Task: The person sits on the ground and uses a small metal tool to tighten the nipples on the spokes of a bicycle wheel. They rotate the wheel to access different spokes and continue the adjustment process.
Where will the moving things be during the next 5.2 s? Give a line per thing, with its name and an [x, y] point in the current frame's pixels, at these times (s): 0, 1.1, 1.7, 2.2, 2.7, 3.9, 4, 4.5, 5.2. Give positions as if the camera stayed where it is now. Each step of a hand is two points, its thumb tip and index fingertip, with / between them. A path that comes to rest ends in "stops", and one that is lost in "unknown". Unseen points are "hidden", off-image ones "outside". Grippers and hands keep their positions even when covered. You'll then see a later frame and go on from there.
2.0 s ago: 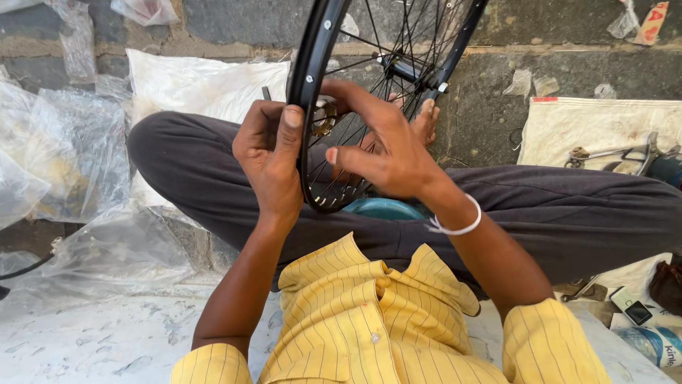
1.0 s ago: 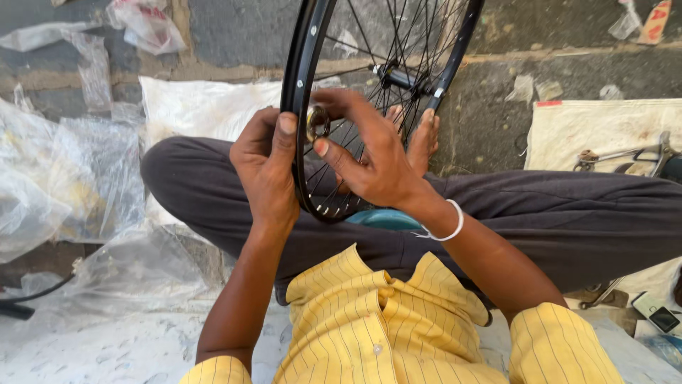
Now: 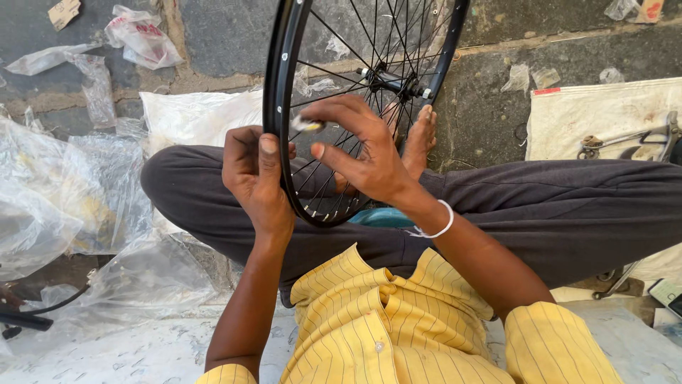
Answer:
round metal spoke wrench: [306, 125] [311, 126] [337, 109] [309, 139] [316, 138] [307, 142] [309, 136] [332, 118] [318, 138]
left hand: [268, 138]/[275, 142] [281, 125]/[292, 121] [288, 120]/[295, 148] [276, 133]/[288, 145] [286, 138]/[298, 128] [280, 142]/[285, 146] [283, 141]/[290, 144] [273, 96]/[290, 120] [290, 145]/[300, 153]
right hand: [313, 151]/[307, 114] [306, 128]/[310, 103] [335, 127]/[343, 99] [314, 152]/[305, 123] [318, 145]/[322, 116] [316, 170]/[305, 125] [310, 160]/[304, 122] [328, 139]/[342, 123] [312, 174]/[304, 124]

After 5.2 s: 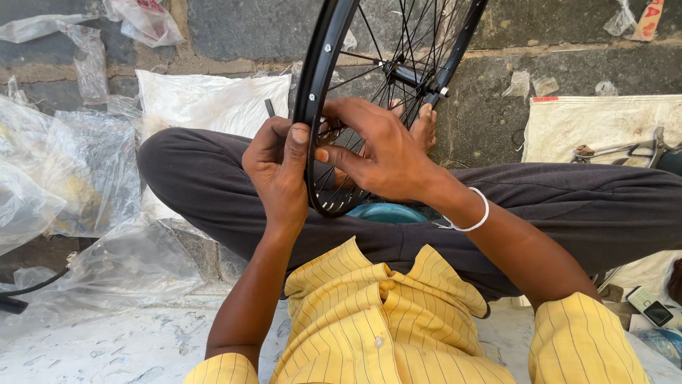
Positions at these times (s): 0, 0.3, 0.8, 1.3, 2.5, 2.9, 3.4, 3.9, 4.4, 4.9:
black spoked bicycle wheel: [391, 77] [397, 79] [398, 75] [395, 80] [392, 81] [395, 82] [405, 94] [403, 90] [398, 80] [412, 76]
round metal spoke wrench: [327, 128] [327, 143] [326, 132] [324, 129] [341, 110] [311, 133] [330, 137] [383, 116] [333, 144] [348, 133]
left hand: [299, 133]/[307, 142] [300, 134]/[306, 134] [299, 128]/[303, 129] [295, 127]/[300, 126] [285, 108]/[293, 140] [288, 123]/[294, 126] [284, 118]/[307, 122] [332, 128]/[331, 141] [303, 149]/[305, 146] [317, 149]/[322, 138]
right hand: [319, 163]/[313, 113] [328, 136]/[334, 129] [328, 141]/[338, 123] [327, 158]/[323, 113] [336, 133]/[353, 97] [315, 154]/[302, 108] [314, 145]/[329, 127] [377, 138]/[400, 107] [332, 166]/[322, 127] [351, 141]/[357, 127]

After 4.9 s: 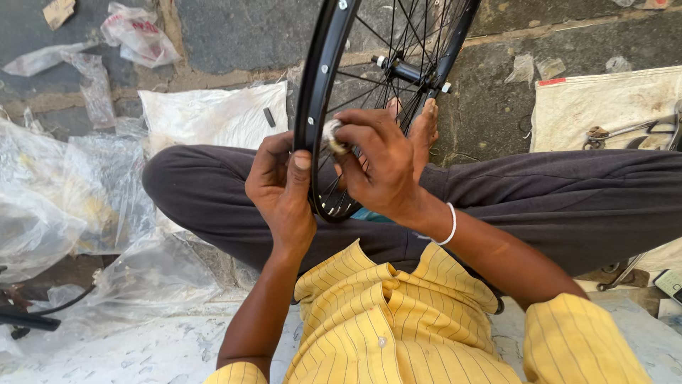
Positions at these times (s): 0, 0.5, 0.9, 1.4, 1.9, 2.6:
black spoked bicycle wheel: [392, 75] [383, 77] [384, 80] [376, 78] [390, 82] [389, 79]
round metal spoke wrench: [335, 138] [321, 145] [318, 151] [309, 151] [321, 133] [316, 131]
left hand: [303, 157]/[309, 144] [293, 157]/[298, 144] [293, 157]/[301, 149] [281, 152]/[288, 142] [284, 138]/[290, 152] [287, 125]/[297, 125]
right hand: [339, 144]/[343, 131] [321, 172]/[324, 127] [317, 156]/[319, 136] [311, 164]/[311, 141] [319, 164]/[316, 118] [309, 132]/[321, 117]

